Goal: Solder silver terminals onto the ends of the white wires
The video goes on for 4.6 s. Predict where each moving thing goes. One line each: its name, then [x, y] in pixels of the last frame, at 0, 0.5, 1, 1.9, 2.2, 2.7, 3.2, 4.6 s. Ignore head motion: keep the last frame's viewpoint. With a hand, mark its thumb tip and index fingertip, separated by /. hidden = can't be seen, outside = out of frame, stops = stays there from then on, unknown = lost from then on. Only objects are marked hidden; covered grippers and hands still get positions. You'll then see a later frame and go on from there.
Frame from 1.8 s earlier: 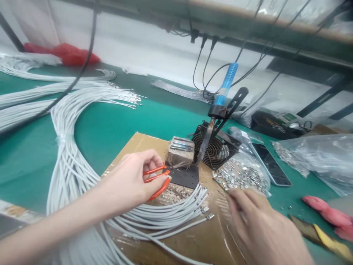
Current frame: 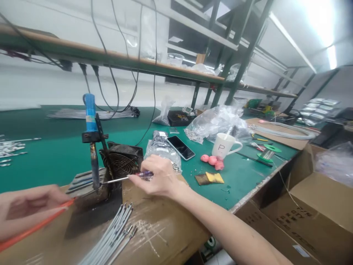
orange-handled scissors: hidden [51, 233] [49, 236] [41, 246] [39, 248] [36, 247] outside [65, 237]
worn soldering iron tip: hidden hidden [84, 206] [84, 206] [84, 206] [84, 206] [84, 206] [102, 207]
right hand: [130, 177]/[137, 172] [131, 179]/[136, 174] [130, 180]/[142, 183] [133, 181]/[141, 183] [135, 181]/[141, 184] [129, 182]/[138, 189] [129, 181]/[143, 189] unknown

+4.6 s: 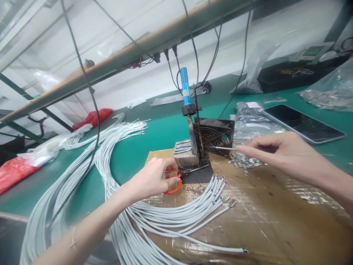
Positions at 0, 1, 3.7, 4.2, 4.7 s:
orange-handled scissors: [176, 179] [171, 175] [150, 186] stops
shiny soldering iron tip: hidden hidden [179, 153] [165, 187] hidden
left hand: [177, 178]/[177, 176] [172, 174]/[170, 176] [178, 154]/[175, 157] [155, 175]/[152, 187] [183, 217]/[185, 230]

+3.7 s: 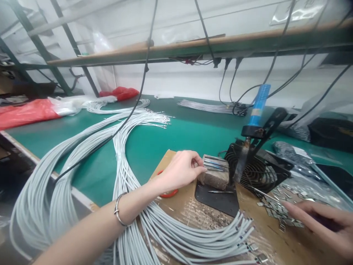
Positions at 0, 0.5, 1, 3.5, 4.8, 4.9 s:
shiny soldering iron tip: [210, 167] [203, 204] hidden [222, 261] outside outside
left hand: [208, 168]/[202, 168] [193, 184]/[186, 195] outside [216, 238]/[194, 237] outside outside

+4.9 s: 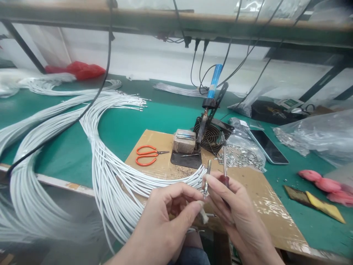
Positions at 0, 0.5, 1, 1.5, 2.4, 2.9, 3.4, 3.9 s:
purple-handled screwdriver: [225, 174] [223, 174] [225, 174] [226, 175] [218, 177] [219, 179] [218, 181] [219, 183]
left hand: [207, 203]/[204, 208] [212, 203]/[207, 207] [213, 204]/[211, 211] [214, 203]/[213, 209] [212, 200]/[217, 207] [213, 195]/[222, 210] [214, 193]/[224, 206] [225, 198]/[229, 211]
right hand: [207, 175]/[209, 189] [206, 174]/[218, 195] [208, 173]/[214, 189] [209, 174]/[210, 187] [211, 174]/[199, 186] [212, 173]/[200, 186] stops

